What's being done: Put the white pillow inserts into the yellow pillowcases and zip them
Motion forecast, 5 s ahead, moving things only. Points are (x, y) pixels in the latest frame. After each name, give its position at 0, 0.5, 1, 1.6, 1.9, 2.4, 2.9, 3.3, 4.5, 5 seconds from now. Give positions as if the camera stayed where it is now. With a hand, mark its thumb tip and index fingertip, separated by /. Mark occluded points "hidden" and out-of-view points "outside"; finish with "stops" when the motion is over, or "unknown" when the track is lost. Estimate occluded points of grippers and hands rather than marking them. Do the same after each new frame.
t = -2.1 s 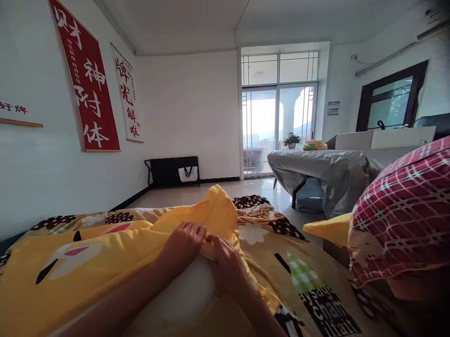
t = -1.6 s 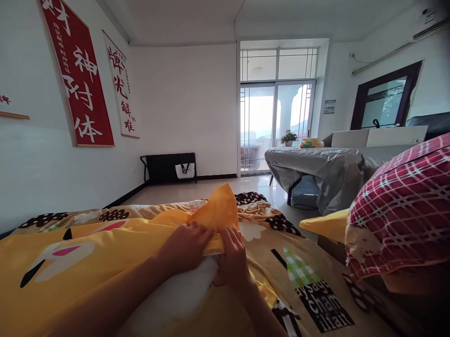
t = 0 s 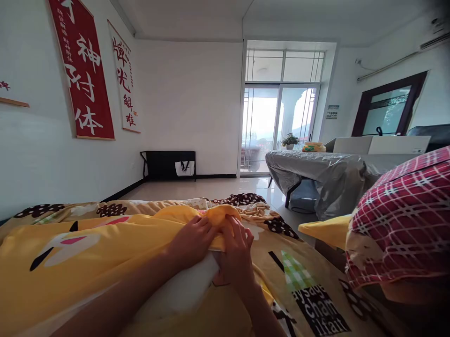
yellow pillowcase: (123, 255) (127, 255) (140, 260) (122, 267) (126, 300) (147, 273) (142, 283) (143, 276) stops
white pillow insert: (181, 295) (183, 301) (154, 289) (106, 294) (140, 280) (146, 287) (141, 295) (141, 293) hidden (140, 294)
left hand: (211, 237)/(217, 233) (211, 250)/(216, 240) (210, 289)/(216, 275) (176, 304)/(180, 274) (213, 296)/(211, 302) (237, 298)/(244, 279) (233, 267)/(242, 258) (233, 271)/(240, 259) unknown
right hand: (222, 239)/(218, 228) (222, 247)/(216, 229) (224, 239)/(216, 229) (218, 236)/(211, 229) (227, 269)/(227, 273) (237, 261)/(231, 260) (237, 265)/(227, 253) (235, 265)/(228, 264) (239, 263)/(230, 246) (240, 262)/(230, 246)

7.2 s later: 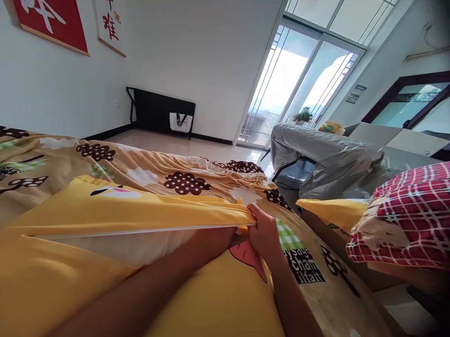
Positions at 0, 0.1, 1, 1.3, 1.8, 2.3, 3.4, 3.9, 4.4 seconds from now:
right hand: (252, 226)/(243, 217) (251, 226)/(242, 216) (253, 226)/(242, 207) (252, 226)/(242, 211) (250, 224)/(241, 211) (249, 224)/(240, 213) (249, 224)/(240, 210) (246, 221)/(238, 213) (245, 221)/(239, 214)

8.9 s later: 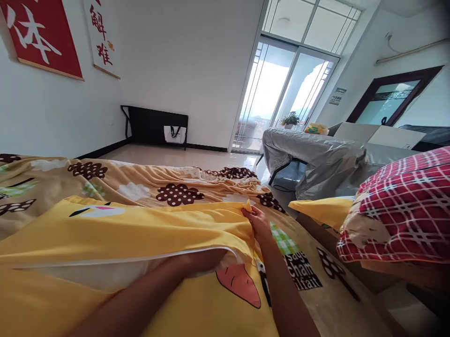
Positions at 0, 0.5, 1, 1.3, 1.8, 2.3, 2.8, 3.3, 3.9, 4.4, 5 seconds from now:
yellow pillowcase: (144, 248) (147, 238) (126, 262) (103, 260) (181, 279) (186, 261) (197, 248) (215, 264) (187, 289) (175, 273) (145, 202)
white pillow insert: hidden (120, 276) (106, 294) outside hidden (159, 260) (155, 252) hidden hidden outside outside
right hand: (241, 209)/(241, 208) (246, 206)/(246, 207) (258, 159)/(256, 162) (264, 96)/(257, 108) unknown

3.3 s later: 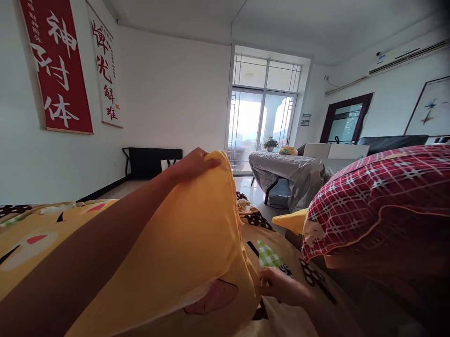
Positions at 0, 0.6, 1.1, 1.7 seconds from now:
yellow pillowcase: (186, 257) (166, 266) (161, 260) (146, 220)
white pillow insert: hidden hidden (160, 336) (115, 303)
left hand: (225, 163)/(212, 170) (167, 209)/(163, 213) (160, 188)/(158, 196) (132, 166)/(118, 180)

